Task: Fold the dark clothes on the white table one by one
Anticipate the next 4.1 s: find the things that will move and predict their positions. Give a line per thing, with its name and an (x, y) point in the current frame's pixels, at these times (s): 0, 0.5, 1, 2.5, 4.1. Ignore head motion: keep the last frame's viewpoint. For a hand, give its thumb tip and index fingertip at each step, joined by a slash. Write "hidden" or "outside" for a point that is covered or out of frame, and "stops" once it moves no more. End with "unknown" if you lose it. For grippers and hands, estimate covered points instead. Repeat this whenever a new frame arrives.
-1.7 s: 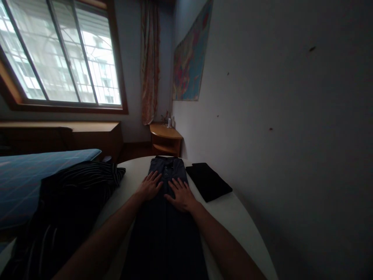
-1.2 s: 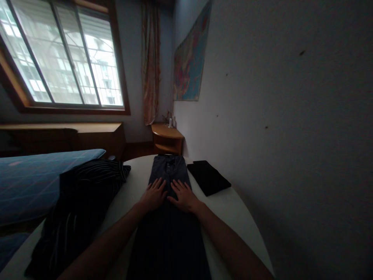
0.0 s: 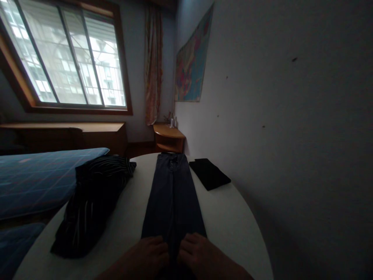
navy buttoned shirt: (174, 201) (174, 201) (173, 203) (172, 208) (174, 214)
left hand: (163, 274)/(170, 273) (154, 271)/(165, 262) outside/(166, 244) (139, 260)/(148, 269) unknown
right hand: (179, 268)/(178, 263) (199, 266)/(187, 256) (199, 242)/(190, 241) (200, 267)/(189, 266) (211, 260)/(202, 259)

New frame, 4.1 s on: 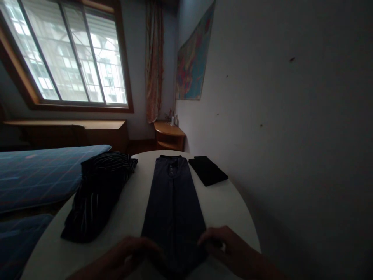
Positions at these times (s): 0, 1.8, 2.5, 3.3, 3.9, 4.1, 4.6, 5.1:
navy buttoned shirt: (174, 207) (172, 225) (172, 227) (171, 226) (172, 227) (173, 226) (172, 224) (173, 208)
right hand: (206, 245)/(198, 245) outside (184, 239)/(184, 225) (186, 253)/(180, 229) (179, 239)/(183, 225) (180, 248)/(179, 223) (182, 220)/(175, 215) (178, 172)/(176, 169)

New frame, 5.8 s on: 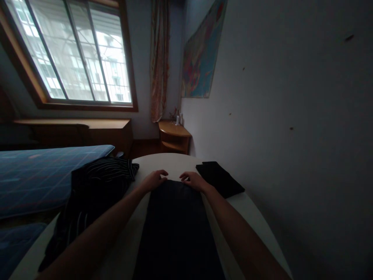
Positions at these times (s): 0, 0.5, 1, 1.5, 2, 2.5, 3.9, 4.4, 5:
navy buttoned shirt: (177, 227) (175, 234) (175, 234) (172, 232) (171, 233) (176, 235) (177, 228) (177, 231) (177, 241)
left hand: (166, 178)/(168, 175) (170, 198)/(168, 186) (162, 222)/(164, 207) (137, 279)/(141, 246) outside/(138, 254) (171, 225)/(173, 211) (161, 190)/(157, 177) (163, 188)/(163, 176) (157, 203)/(161, 198)
right hand: (183, 181)/(180, 178) (181, 197)/(183, 187) (172, 239)/(174, 213) outside/(172, 257) outside/(182, 278) (178, 268)/(172, 225) (187, 187)/(188, 179) (191, 187)/(191, 183) (198, 205)/(193, 197)

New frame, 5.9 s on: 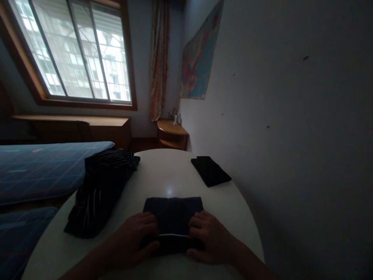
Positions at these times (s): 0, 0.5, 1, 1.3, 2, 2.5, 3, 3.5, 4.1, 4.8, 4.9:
navy buttoned shirt: (173, 223) (174, 223) (174, 223) (173, 222) (181, 205) (186, 209) (195, 191) (208, 158) (214, 166) stops
left hand: (156, 240)/(159, 237) (167, 215)/(166, 200) (167, 220)/(170, 201) (170, 217)/(173, 199) (174, 185)/(175, 180) (165, 176)/(168, 180) (166, 180)/(168, 179) stops
right hand: (186, 251)/(187, 239) (184, 209)/(185, 199) (170, 242)/(170, 208) (171, 241)/(173, 206) (184, 204)/(191, 192) (184, 192)/(191, 194) (196, 178)/(198, 175) (207, 151)/(209, 150) (213, 161)/(217, 159) (193, 170)/(192, 165) (184, 177)/(186, 171)

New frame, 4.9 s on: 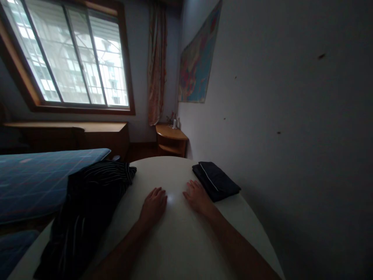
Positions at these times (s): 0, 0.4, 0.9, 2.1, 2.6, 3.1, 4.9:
black shirt with white stripes: (93, 190) (93, 190) (83, 200) (166, 204) (169, 207) (174, 218) (178, 198)
plain dark garment: (96, 219) (96, 219) (96, 219) (96, 219) (96, 219) (96, 219) (104, 221)
left hand: (165, 197)/(166, 192) (128, 178)/(122, 166) (113, 175)/(117, 166) (151, 192)/(163, 180) (154, 190)/(150, 182) (174, 197)/(180, 194) (119, 204)/(111, 183)
right hand: (185, 191)/(187, 183) (182, 198)/(184, 188) (182, 198)/(184, 188) (173, 211)/(180, 182) (202, 182)/(206, 172) (176, 205)/(179, 197) (200, 188)/(200, 181)

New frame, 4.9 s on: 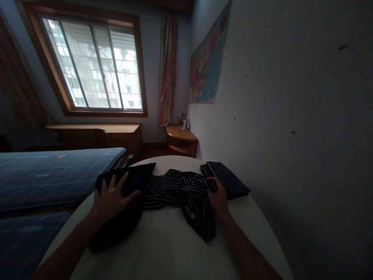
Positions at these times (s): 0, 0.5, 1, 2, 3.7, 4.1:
black shirt with white stripes: (185, 194) (184, 193) (190, 192) (194, 203) (172, 213) (174, 199)
plain dark garment: (121, 208) (109, 195) (106, 197) stops
left hand: (132, 195)/(126, 177) (113, 198)/(118, 182) (177, 191)/(178, 182) (182, 201)/(180, 184) (147, 192)/(150, 192) (149, 175)/(145, 165)
right hand: (206, 186)/(207, 180) (212, 184)/(213, 177) (201, 167)/(201, 161) (205, 160)/(203, 159) (198, 191)/(198, 188) (202, 173)/(204, 167)

